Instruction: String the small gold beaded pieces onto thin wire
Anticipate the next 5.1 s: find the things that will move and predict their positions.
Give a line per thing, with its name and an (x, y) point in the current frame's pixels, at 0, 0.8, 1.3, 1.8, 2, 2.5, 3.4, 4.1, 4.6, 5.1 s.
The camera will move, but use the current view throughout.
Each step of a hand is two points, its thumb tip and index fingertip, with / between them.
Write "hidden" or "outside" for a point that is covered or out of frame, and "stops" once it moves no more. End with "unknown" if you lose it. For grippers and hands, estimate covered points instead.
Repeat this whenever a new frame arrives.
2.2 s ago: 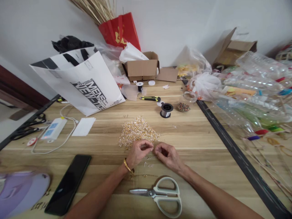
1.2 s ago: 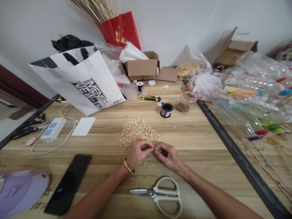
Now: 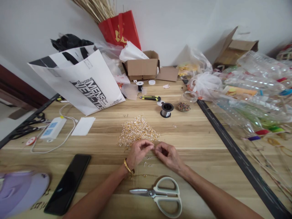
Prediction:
left hand: (154, 147)/(154, 148) (155, 150)/(155, 149) (153, 149)/(154, 150) (152, 149)/(153, 150) (154, 151)/(154, 151) (154, 151)/(154, 150) (154, 150)/(154, 150) (155, 157)/(155, 157) (157, 155)/(156, 155) (157, 154)/(156, 155)

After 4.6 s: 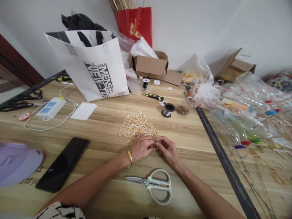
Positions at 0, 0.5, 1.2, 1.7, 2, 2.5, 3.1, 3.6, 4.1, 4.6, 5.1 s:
thin beading wire: (155, 142) (155, 142) (154, 143) (154, 142) (156, 140) (157, 138) stops
left hand: (155, 149)/(154, 149) (156, 148)/(154, 149) (153, 142)/(152, 144) (153, 142)/(152, 144) (154, 138)/(153, 141) (152, 136)/(153, 138) (146, 128)/(147, 129) (150, 136)/(151, 136) (156, 147)/(157, 149) stops
right hand: (156, 143)/(156, 144) (157, 142)/(156, 144) (155, 145)/(154, 146) (155, 144)/(155, 146) (157, 142)/(157, 145) (160, 140)/(159, 142) stops

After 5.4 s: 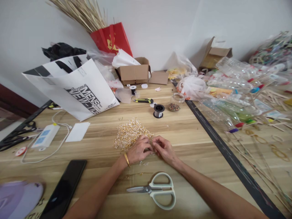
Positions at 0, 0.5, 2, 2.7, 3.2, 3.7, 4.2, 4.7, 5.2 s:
thin beading wire: (151, 142) (152, 142) (152, 142) (151, 144) (151, 143) (152, 146) (150, 146) (150, 146) (150, 148)
left hand: (153, 152)/(153, 153) (152, 155)/(153, 153) (153, 152)/(152, 154) (149, 146)/(151, 148) (152, 156)/(153, 156) (151, 145)/(147, 149) (150, 144)/(148, 149) (150, 145)/(149, 148) (149, 140)/(152, 140)
right hand: (153, 143)/(154, 144) (152, 143)/(154, 145) (152, 143)/(153, 145) (152, 144)/(153, 146) (152, 144)/(153, 146) (151, 145)/(152, 148) (150, 147)/(151, 150) stops

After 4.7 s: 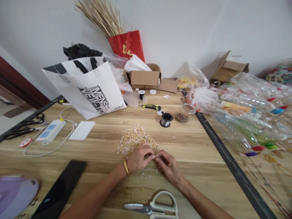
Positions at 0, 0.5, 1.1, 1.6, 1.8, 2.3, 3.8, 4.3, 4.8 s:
left hand: (156, 156)/(153, 160) (155, 150)/(158, 150) (154, 151)/(155, 150) (158, 148)/(156, 150) (159, 148)/(156, 150) (159, 148)/(156, 150) (153, 152)/(152, 155) (153, 155)/(152, 157) (154, 156)/(152, 159)

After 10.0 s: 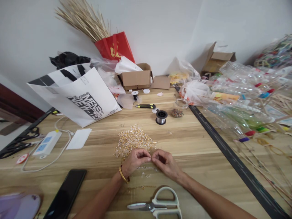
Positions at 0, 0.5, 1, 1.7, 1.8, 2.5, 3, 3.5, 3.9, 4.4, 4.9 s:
left hand: (153, 160)/(151, 160) (152, 159)/(151, 160) (151, 159)/(151, 158) (152, 159)/(152, 158) (152, 159)/(152, 158) (152, 158)/(151, 157) (152, 162)/(155, 163) (156, 167)/(156, 167) (156, 168)/(158, 168) (155, 167)/(155, 167) (153, 159)/(153, 162)
right hand: (152, 159)/(154, 162) (152, 159)/(154, 162) (152, 159)/(153, 162) (152, 161)/(154, 162) (153, 161)/(154, 161) (152, 160)/(153, 161) (154, 160)/(154, 161) (155, 159)/(156, 162) (156, 156)/(158, 158) (156, 156)/(157, 158) (155, 157)/(156, 160)

